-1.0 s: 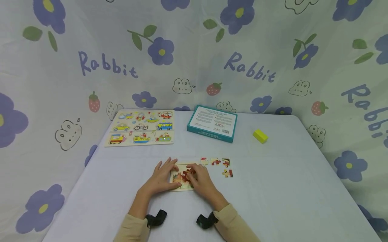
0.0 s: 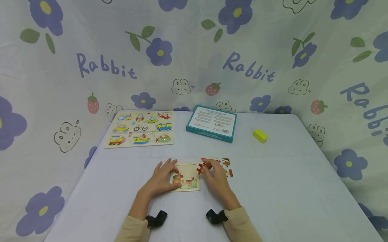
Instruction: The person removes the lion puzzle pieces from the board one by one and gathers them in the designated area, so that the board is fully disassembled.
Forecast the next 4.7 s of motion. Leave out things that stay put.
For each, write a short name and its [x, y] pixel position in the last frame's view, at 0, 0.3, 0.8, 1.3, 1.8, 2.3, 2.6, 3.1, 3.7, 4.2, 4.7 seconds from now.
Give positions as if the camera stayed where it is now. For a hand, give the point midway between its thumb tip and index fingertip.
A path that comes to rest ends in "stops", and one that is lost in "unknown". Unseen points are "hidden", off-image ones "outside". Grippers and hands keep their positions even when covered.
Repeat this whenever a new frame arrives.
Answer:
lion puzzle piece with red mane: [202, 168] [207, 169] [212, 170] [217, 171] stops
right hand: [199, 166] [204, 167] [209, 168] [214, 169] [214, 169] [213, 169] [215, 169] [216, 168] [211, 170] [191, 179] [182, 182]

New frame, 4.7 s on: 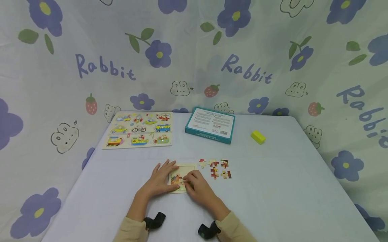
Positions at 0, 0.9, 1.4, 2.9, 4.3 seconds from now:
green and orange lion puzzle edge piece: [175, 179] [175, 179] [176, 177] [190, 169] [204, 172]
right hand: [180, 184] [173, 179] [174, 180] [186, 172] [200, 171]

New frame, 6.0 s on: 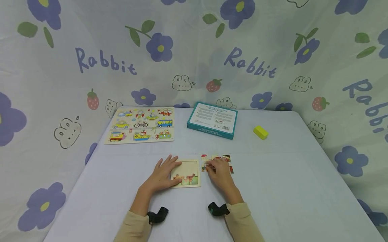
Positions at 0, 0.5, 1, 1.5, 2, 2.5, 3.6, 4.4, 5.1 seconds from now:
green and red lion puzzle corner piece: [194, 180] [194, 180] [194, 180] [194, 179] [194, 180] [194, 179] [203, 178] [222, 178] [230, 180]
right hand: [203, 167] [196, 174] [190, 177] [188, 180] [188, 181] [188, 181] [198, 176] [218, 174] [227, 178]

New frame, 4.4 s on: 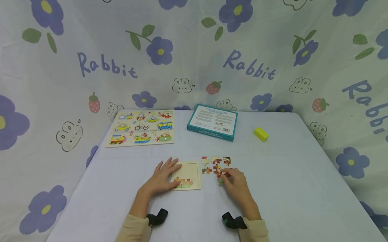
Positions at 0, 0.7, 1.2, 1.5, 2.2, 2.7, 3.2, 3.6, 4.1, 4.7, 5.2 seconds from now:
green and red lion puzzle corner piece: [222, 180] [231, 182] stops
right hand: [218, 176] [228, 180] [228, 183] [227, 184] [227, 185] [223, 182] [209, 183] [198, 186] [190, 184] stops

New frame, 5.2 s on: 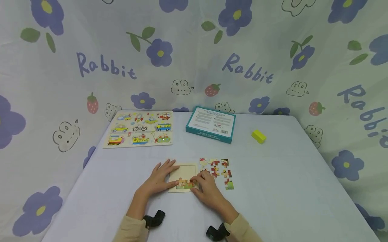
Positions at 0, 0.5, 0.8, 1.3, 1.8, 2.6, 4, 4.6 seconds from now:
lion puzzle piece with paws and grass: [189, 184] [190, 185] [195, 181] [216, 173] [220, 177] [218, 184] hidden [217, 184]
right hand: [186, 187] [188, 188] [192, 183] [213, 174] [218, 178] [215, 183] [200, 186] [188, 188]

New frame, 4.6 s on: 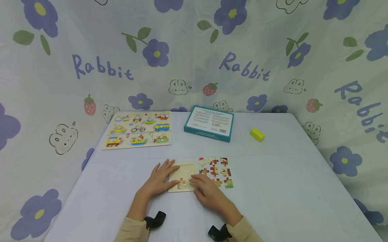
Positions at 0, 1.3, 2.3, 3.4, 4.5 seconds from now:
orange and green lion puzzle corner piece: [182, 184] [182, 184] [181, 184] [183, 184] [197, 181]
right hand: [188, 188] [183, 185] [181, 185] [181, 186] [196, 181]

